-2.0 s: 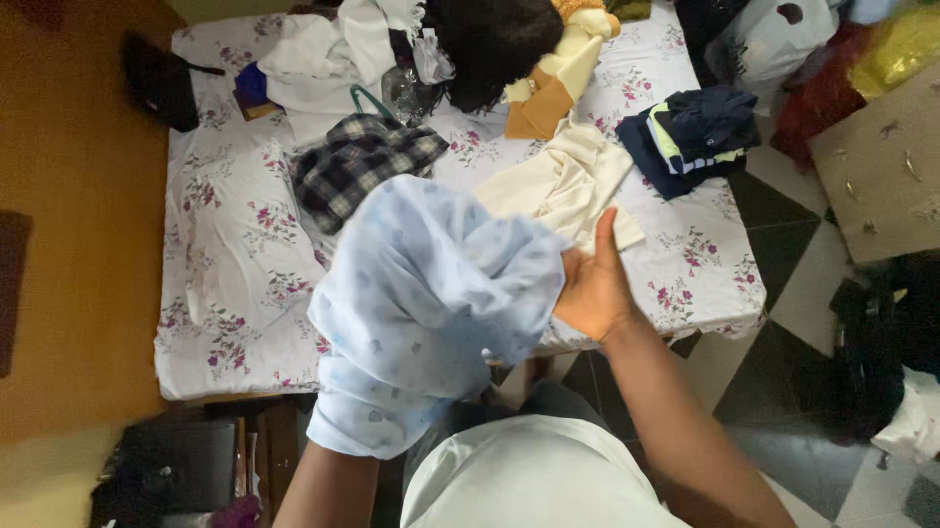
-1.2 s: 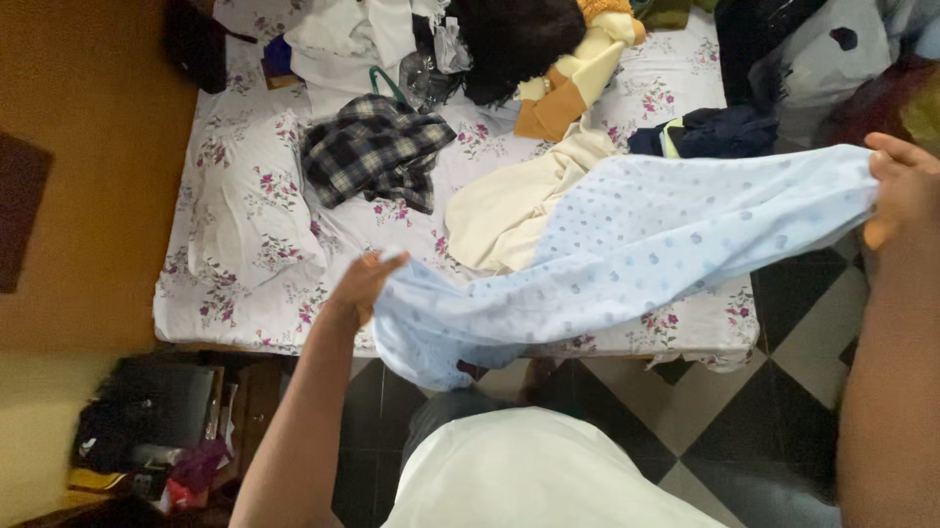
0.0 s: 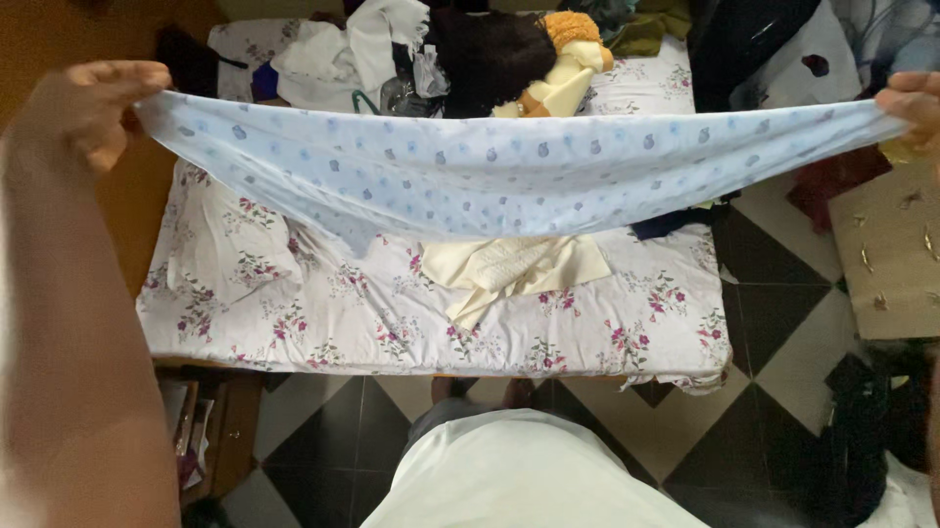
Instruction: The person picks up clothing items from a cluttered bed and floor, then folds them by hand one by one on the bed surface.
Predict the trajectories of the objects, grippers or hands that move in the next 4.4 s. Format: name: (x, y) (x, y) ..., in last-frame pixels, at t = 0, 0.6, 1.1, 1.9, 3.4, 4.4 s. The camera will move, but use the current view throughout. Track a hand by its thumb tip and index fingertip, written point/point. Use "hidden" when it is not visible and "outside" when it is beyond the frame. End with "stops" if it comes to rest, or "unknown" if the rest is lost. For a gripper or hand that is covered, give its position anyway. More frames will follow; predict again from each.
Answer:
light blue patterned cloth: (499, 173) (499, 193) (499, 236) (491, 250) (443, 197) (439, 260)
left hand: (160, 85)/(153, 74) (129, 136)/(139, 134) (479, 145)/(481, 158) (466, 176)/(461, 201) (277, 155)/(293, 163) (292, 230)/(299, 239)
right hand: (861, 124)/(866, 109) (871, 176)/(867, 181) (556, 161)/(558, 164) (518, 238)/(506, 228) (621, 171)/(622, 153) (592, 230)/(587, 216)

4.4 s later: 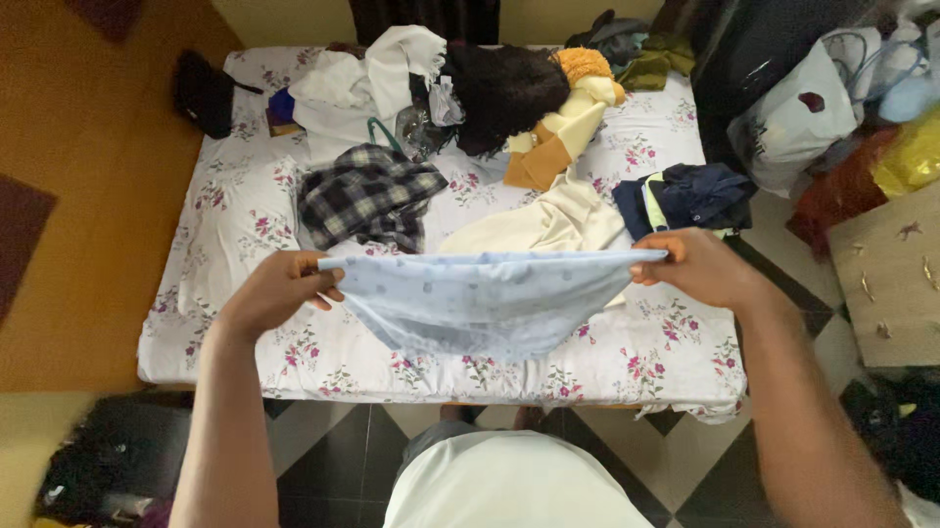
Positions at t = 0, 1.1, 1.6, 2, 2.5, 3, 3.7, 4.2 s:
light blue patterned cloth: (485, 298) (481, 309) (476, 211) (496, 217) (517, 259) (526, 223) (473, 283) (507, 328)
left hand: (339, 267)/(343, 275) (357, 250)/(367, 250) (342, 183)/(322, 151) (362, 181)/(352, 153) (380, 170)/(387, 180) (517, 273)/(511, 254) (396, 195)/(446, 206) (472, 300)/(462, 252)
right hand: (637, 270)/(629, 255) (599, 276)/(595, 258) (622, 227)/(625, 194) (642, 216)/(660, 184) (679, 201)/(671, 202) (546, 278)/(532, 268) (515, 313)/(508, 290) (551, 312)/(574, 276)

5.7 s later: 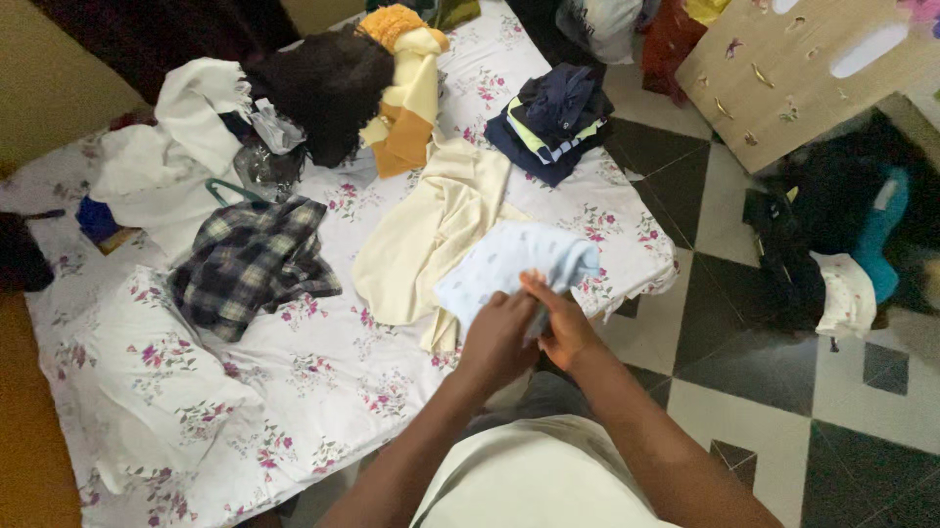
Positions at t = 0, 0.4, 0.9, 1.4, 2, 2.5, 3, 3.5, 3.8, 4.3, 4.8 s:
light blue patterned cloth: (514, 268) (606, 210) (595, 199) stops
small cream cloth: (463, 249) (463, 249) (463, 249) (483, 234) (512, 246) (463, 298) (418, 302) (403, 290) (406, 270) (360, 219) (350, 151)
left hand: (533, 340)/(537, 284) (548, 333)/(550, 306) (528, 299)/(515, 281) (512, 292)/(503, 291) (517, 266)/(520, 259) (391, 257)/(424, 254) (427, 286)/(434, 274) (334, 255)/(358, 258) (302, 228)/(322, 225) (258, 160)/(254, 154) (147, 54)/(82, 22)
right hand: (543, 279)/(527, 269) (618, 213)/(615, 214) (567, 226)/(568, 227) (508, 243)/(506, 237) (522, 223)/(502, 244) (507, 312)/(462, 308) (464, 258)/(445, 249) (463, 252)/(455, 248) (491, 178)/(482, 198) (424, 115)/(403, 105) outside

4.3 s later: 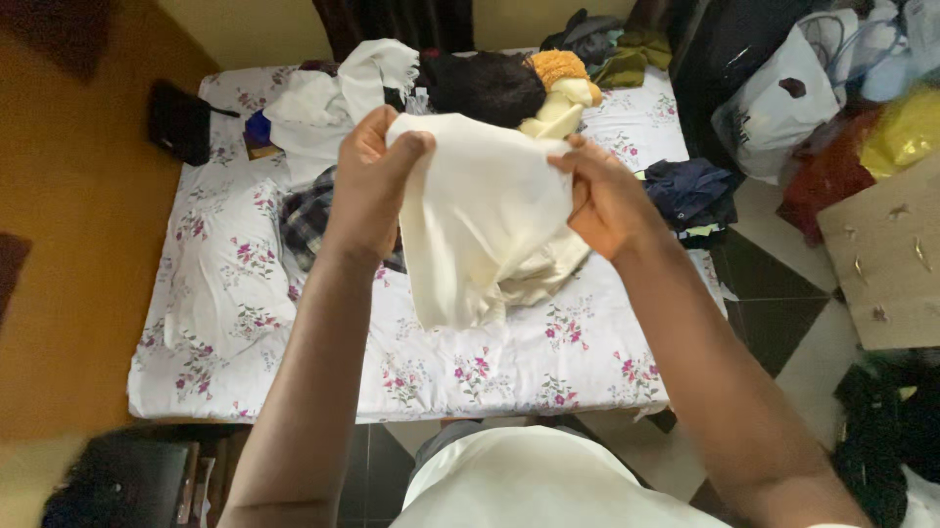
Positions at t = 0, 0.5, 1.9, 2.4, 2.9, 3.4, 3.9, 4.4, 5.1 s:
small cream cloth: (477, 213) (501, 155) (574, 207) (556, 321) (546, 262) (570, 236) (542, 258) (495, 251) (544, 227)
left hand: (429, 135)/(426, 130) (399, 34)/outside (531, 218)/(536, 219) (563, 253)/(582, 260) (505, 197)/(532, 206) (514, 220)/(510, 172) (492, 226)/(496, 197) (486, 213)/(488, 189) (501, 257)/(519, 252)
right hand: (565, 153)/(551, 138) (625, 62)/(637, 25) (632, 36)/(621, 45) (672, 211)/(646, 233) (632, 235)/(592, 236) (624, 221)/(635, 200) (596, 249)/(600, 216) (501, 234)/(510, 223) (588, 184)/(556, 186)

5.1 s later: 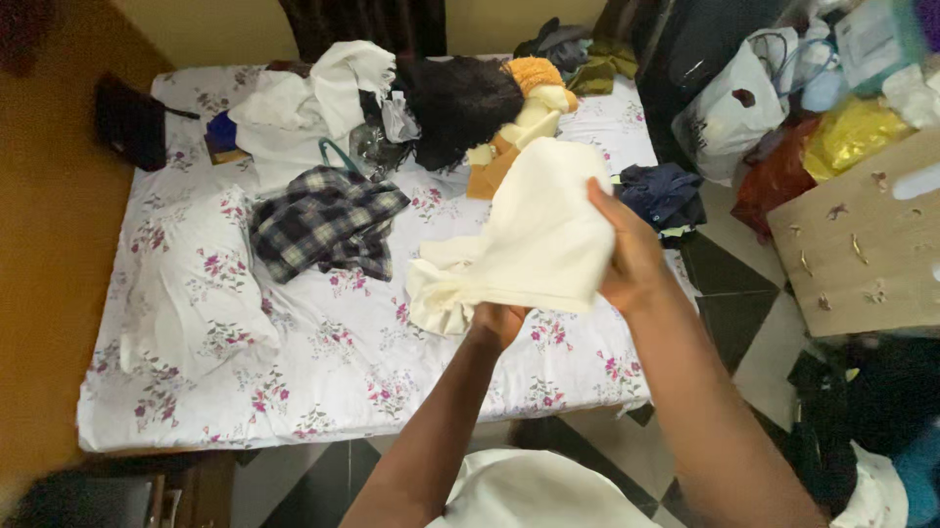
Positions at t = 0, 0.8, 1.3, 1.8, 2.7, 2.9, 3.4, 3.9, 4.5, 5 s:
small cream cloth: (543, 232) (513, 284) (507, 316) (527, 328) (651, 304) (657, 284) stops
large cream cloth: (448, 279) (448, 279) (448, 279) (448, 279) (448, 279) (448, 279) (448, 279) (543, 212) (498, 235) (431, 302)
left hand: (498, 263)/(512, 256) (492, 267)/(483, 243) (475, 318)/(457, 260) (493, 304)/(500, 297) (594, 335)/(574, 321) (543, 355)/(531, 349) (529, 361)/(520, 358) (455, 319)/(471, 330) (490, 364)/(492, 341) (449, 295)/(472, 306)
right hand: (596, 190)/(562, 192) (580, 242)/(579, 228) (541, 314)/(570, 269) (568, 327)/(563, 314) (650, 306)/(657, 308) (656, 295)/(666, 297) (549, 294)/(556, 284) (499, 319)/(496, 318) (514, 284)/(496, 291) (510, 304)/(490, 308)

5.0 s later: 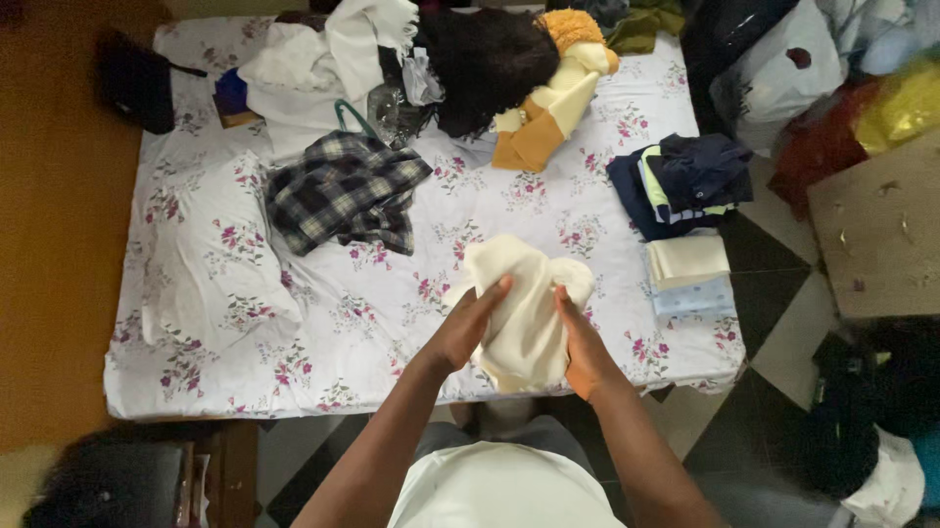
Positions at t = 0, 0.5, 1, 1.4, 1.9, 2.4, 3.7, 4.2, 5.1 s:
large cream cloth: (521, 311) (526, 296) (567, 286) (558, 185) (529, 199) (514, 209) (512, 211) (532, 219) (589, 219)
left hand: (501, 282)/(519, 291) (379, 235)/(415, 225) (324, 163)/(368, 137) (261, 43)/(285, 47) (225, 51)/(243, 52) (231, 71)/(211, 64) (248, 168)/(241, 117) (124, 188)/(150, 200) (589, 169)/(595, 161)
right hand: (564, 292)/(537, 293) (697, 232)/(655, 223) (753, 259)/(690, 258) (870, 136)/(850, 123) (778, 192)/(769, 190) (856, 108)/(825, 128) (818, 191)/(826, 145) outside (561, 279)/(556, 218)

